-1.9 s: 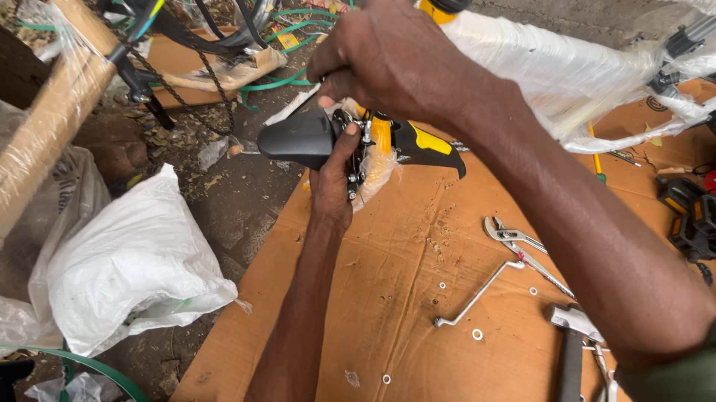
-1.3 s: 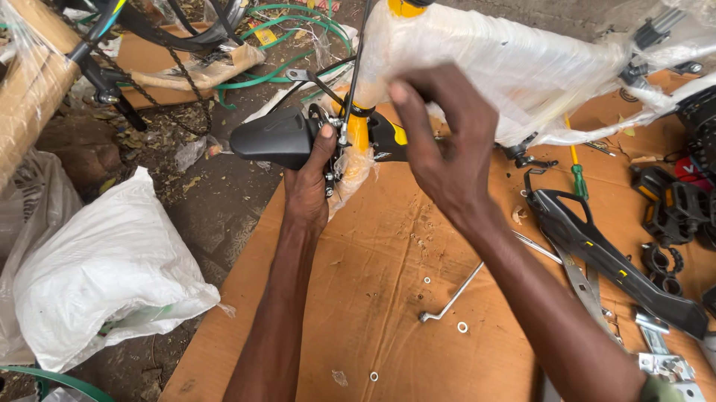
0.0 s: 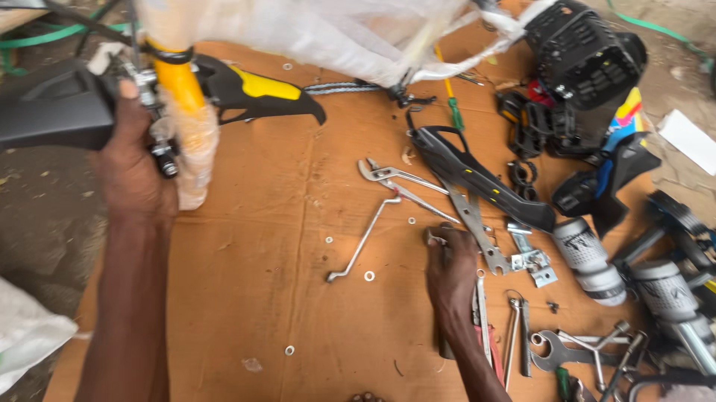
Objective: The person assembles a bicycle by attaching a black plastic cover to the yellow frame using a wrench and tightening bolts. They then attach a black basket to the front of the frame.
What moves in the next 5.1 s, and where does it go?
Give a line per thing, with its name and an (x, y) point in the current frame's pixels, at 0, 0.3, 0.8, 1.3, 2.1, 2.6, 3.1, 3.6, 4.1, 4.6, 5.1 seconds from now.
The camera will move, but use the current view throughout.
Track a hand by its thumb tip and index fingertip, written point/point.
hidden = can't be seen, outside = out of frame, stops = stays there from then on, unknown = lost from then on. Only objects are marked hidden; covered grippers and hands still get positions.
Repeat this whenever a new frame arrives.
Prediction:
silver double-ended ring wrench: (511, 344) (511, 344) (511, 344) (524, 336) (284, 195) (323, 225) (308, 226) (267, 164) (242, 119) (233, 63) (274, 70)
hammer with black handle: (444, 279) (387, 265) stops
black and yellow plastic mudguard: (78, 103) (117, 110) (224, 105) (228, 98) (79, 116) (85, 115) (89, 114) (93, 115) (92, 109) (92, 110) (101, 114)
left hand: (130, 92)/(140, 72) (137, 99)/(153, 80) (146, 117)/(160, 90) (144, 111)/(169, 92) (123, 101)/(123, 85) (131, 98)/(135, 83) (130, 98)/(136, 83) (135, 99)/(139, 84) (133, 98)/(140, 89) (134, 96)/(150, 88) (138, 98)/(149, 92)
right hand: (434, 242)/(434, 235) (462, 287)/(470, 293) (455, 305)/(455, 296) (517, 347)/(525, 350) (290, 198)/(293, 191) (329, 230)/(319, 205) (315, 225)/(312, 221) (264, 153)/(275, 144) (238, 108)/(221, 81) (228, 37)/(211, 52) (260, 68)/(257, 64)

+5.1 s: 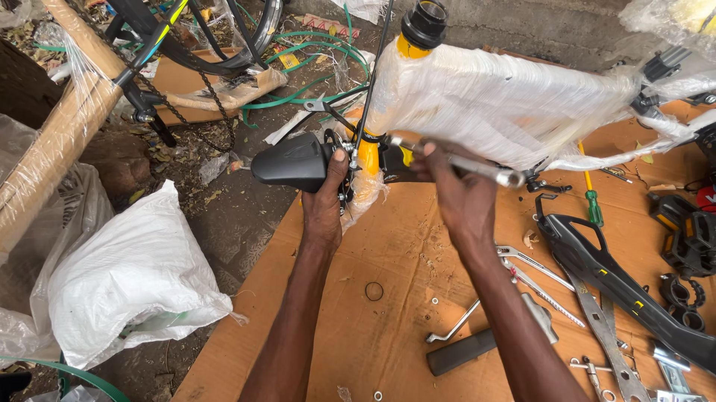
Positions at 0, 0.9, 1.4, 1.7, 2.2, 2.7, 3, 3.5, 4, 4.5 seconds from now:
silver double-ended ring wrench: (454, 160) (424, 194) (443, 135) (430, 187) (450, 145) (448, 168) (458, 172) (448, 126) (421, 195) (445, 164)
right hand: (429, 148)/(424, 143) (414, 177)/(407, 162) (420, 125)/(410, 131) (415, 177)/(409, 170) (432, 127)/(427, 124) (414, 149)/(410, 147) (434, 158)/(433, 155) (432, 126)/(429, 130) (413, 186)/(411, 179) (419, 145)/(420, 146)

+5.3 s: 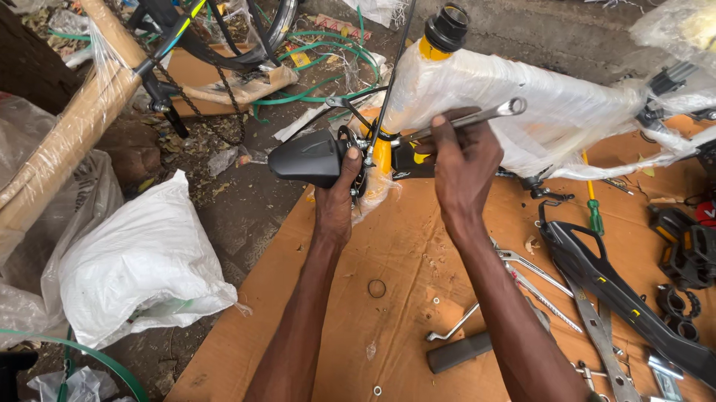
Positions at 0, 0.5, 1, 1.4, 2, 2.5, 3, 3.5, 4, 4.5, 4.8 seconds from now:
silver double-ended ring wrench: (456, 123) (442, 188) (431, 196) (468, 153) (455, 119) (435, 185) (433, 193) (470, 151) (455, 121) (432, 194) (452, 151)
right hand: (435, 128)/(434, 131) (428, 164)/(427, 164) (429, 190)/(427, 184) (454, 143)/(454, 141) (437, 124)/(436, 129) (428, 172)/(426, 164) (432, 191)/(429, 188) (463, 149)/(462, 145) (440, 128)/(438, 130) (428, 173)/(422, 165) (435, 144)/(433, 141)

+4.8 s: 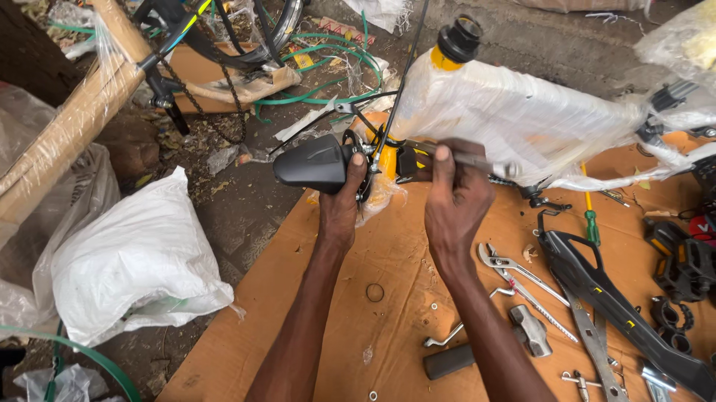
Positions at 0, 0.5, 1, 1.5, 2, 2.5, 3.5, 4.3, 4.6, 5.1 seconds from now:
silver double-ended ring wrench: (459, 157) (433, 204) (458, 183) (466, 130) (426, 204) (451, 187) (452, 188) (475, 144) (461, 182) (467, 129)
right hand: (442, 149)/(440, 146) (434, 193)/(431, 186) (450, 173)/(447, 169) (459, 130)/(459, 130) (431, 198)/(431, 190) (453, 183)/(453, 177) (446, 170)/(441, 167) (453, 136)/(452, 140) (460, 176)/(454, 172) (460, 125)/(453, 132)

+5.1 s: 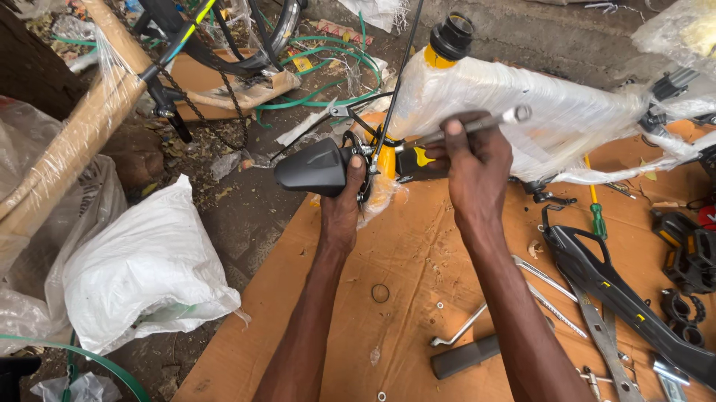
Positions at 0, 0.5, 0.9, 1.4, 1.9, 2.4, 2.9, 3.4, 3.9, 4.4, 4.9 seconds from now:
silver double-ended ring wrench: (464, 128) (437, 197) (468, 164) (462, 157) (434, 205) (464, 140) (461, 156) (438, 201) (470, 164) (433, 206) (463, 151)
right hand: (457, 125)/(451, 132) (438, 188)/(435, 181) (470, 158)/(461, 159) (449, 146)/(447, 148) (432, 206)/(428, 200) (462, 132)/(456, 136) (452, 143)/(449, 146) (438, 203)/(436, 196) (472, 158)/(464, 155) (439, 210)/(434, 198) (445, 143)/(446, 145)

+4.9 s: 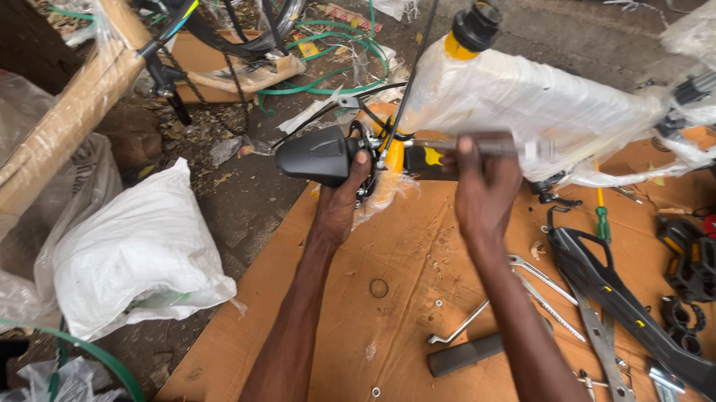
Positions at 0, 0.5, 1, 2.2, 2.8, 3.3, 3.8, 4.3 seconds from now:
silver double-ended ring wrench: (477, 146) (453, 191) (486, 162) (476, 141) (447, 198) (469, 166) (463, 177) (475, 127)
left hand: (360, 161)/(359, 152) (363, 158)/(367, 153) (363, 158)/(367, 155) (362, 161)/(367, 154) (361, 158)/(369, 156) (362, 158)/(369, 155) (362, 160)/(373, 160) (359, 159)/(366, 154)
right hand: (458, 137)/(459, 139) (451, 186)/(449, 180) (485, 159)/(481, 159) (470, 128)/(464, 135) (451, 193)/(449, 183) (472, 159)/(466, 155) (466, 177)/(458, 174) (469, 117)/(465, 126)

